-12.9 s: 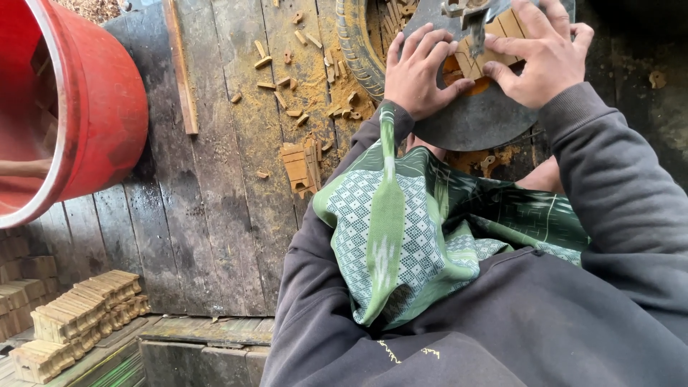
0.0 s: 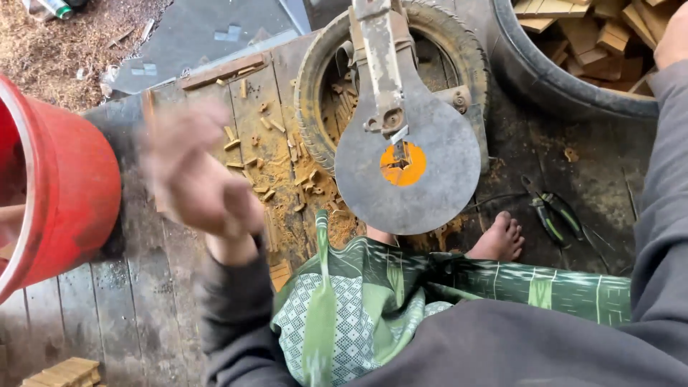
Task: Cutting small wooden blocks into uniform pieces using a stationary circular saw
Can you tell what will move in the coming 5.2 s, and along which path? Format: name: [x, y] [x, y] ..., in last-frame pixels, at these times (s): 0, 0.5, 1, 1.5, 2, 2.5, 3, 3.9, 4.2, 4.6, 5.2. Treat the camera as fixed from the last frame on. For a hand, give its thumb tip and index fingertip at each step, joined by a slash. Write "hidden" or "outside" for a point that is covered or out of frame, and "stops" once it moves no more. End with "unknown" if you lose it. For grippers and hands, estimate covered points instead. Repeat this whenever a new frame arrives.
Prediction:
small grooved wooden block: hidden hidden [419, 197] [411, 201] [392, 194] [391, 192] [391, 187] [407, 177] [409, 172] [408, 171] [409, 167]
left hand: [229, 181]/[183, 146] [366, 205]/[365, 190] [393, 210]/[386, 185] [390, 201]/[386, 193] [382, 200]/[381, 178] [380, 195]/[380, 174] [379, 192]/[379, 172] [396, 200]/[385, 152] [399, 197]/[387, 152] [399, 194]/[385, 150] [398, 190]/[384, 147]

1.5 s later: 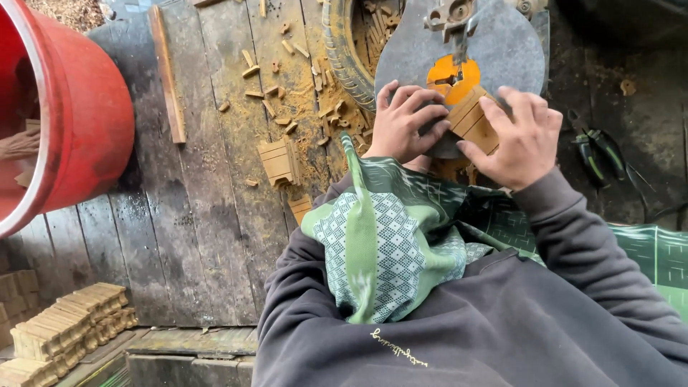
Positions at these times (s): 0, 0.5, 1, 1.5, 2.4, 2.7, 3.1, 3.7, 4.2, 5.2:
small grooved wooden block: [475, 120] [453, 113] [452, 111] [451, 106] [470, 95] [474, 90] [473, 88] [473, 83] [472, 78] [470, 68]
left hand: [448, 122]/[446, 112] [440, 120]/[443, 94] [437, 115]/[441, 90] [436, 113]/[439, 88] [452, 123]/[448, 64] [456, 120]/[448, 66] [457, 117]/[447, 62] [457, 111]/[446, 59] [457, 107]/[445, 55] [455, 96]/[442, 46]
right hand: [461, 138]/[481, 106] [438, 135]/[462, 105] [438, 131]/[459, 104] [435, 128]/[457, 101] [472, 116]/[467, 88] [464, 116]/[468, 79] [463, 112]/[467, 76] [463, 108]/[468, 71] [462, 103]/[467, 67] [463, 94]/[467, 59]

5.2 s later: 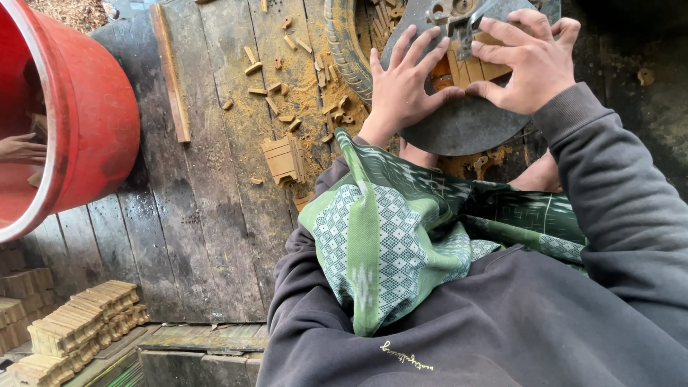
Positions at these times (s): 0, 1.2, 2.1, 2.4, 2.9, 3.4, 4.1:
small grooved wooden block: [477, 61] [465, 50] [485, 14] [497, 92] [461, 107] [459, 106] [464, 101]
left hand: [461, 91]/[447, 39] [450, 78]/[426, 62] [392, 66]/[392, 64] [436, 93]/[430, 81] [445, 119]/[450, 91] [443, 116]/[447, 88] [442, 111]/[448, 88]
right hand: [469, 89]/[473, 52] [471, 64]/[475, 43] [501, 13]/[490, 5] [504, 107]/[515, 101] [446, 132]/[467, 99] [445, 128]/[465, 100] [450, 122]/[466, 95]

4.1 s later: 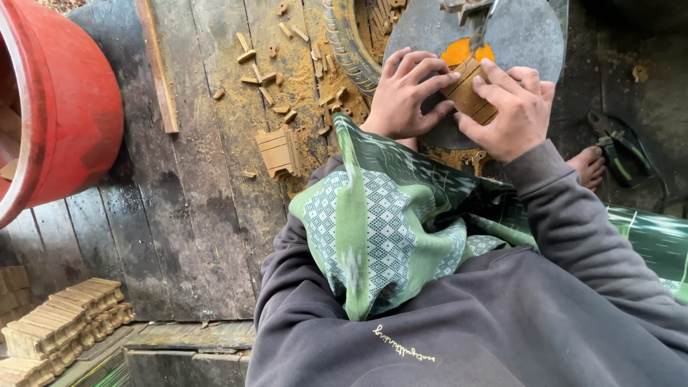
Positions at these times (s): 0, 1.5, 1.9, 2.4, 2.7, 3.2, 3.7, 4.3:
small grooved wooden block: [473, 91] [487, 63] [487, 60] [486, 55] [484, 52] [486, 45] [472, 43] [461, 37]
left hand: [451, 102]/[457, 77] [465, 93]/[461, 52] [465, 89]/[461, 47] [464, 86]/[458, 45] [465, 83]/[456, 45] [465, 80]/[454, 41] [456, 69]/[435, 62] [455, 67]/[444, 41]
right hand: [459, 113]/[475, 85] [474, 87]/[481, 58] [474, 84]/[483, 55] [477, 80]/[482, 52] [477, 76]/[483, 46] [483, 65]/[485, 46] [481, 52]/[487, 35] [486, 40]/[489, 28]

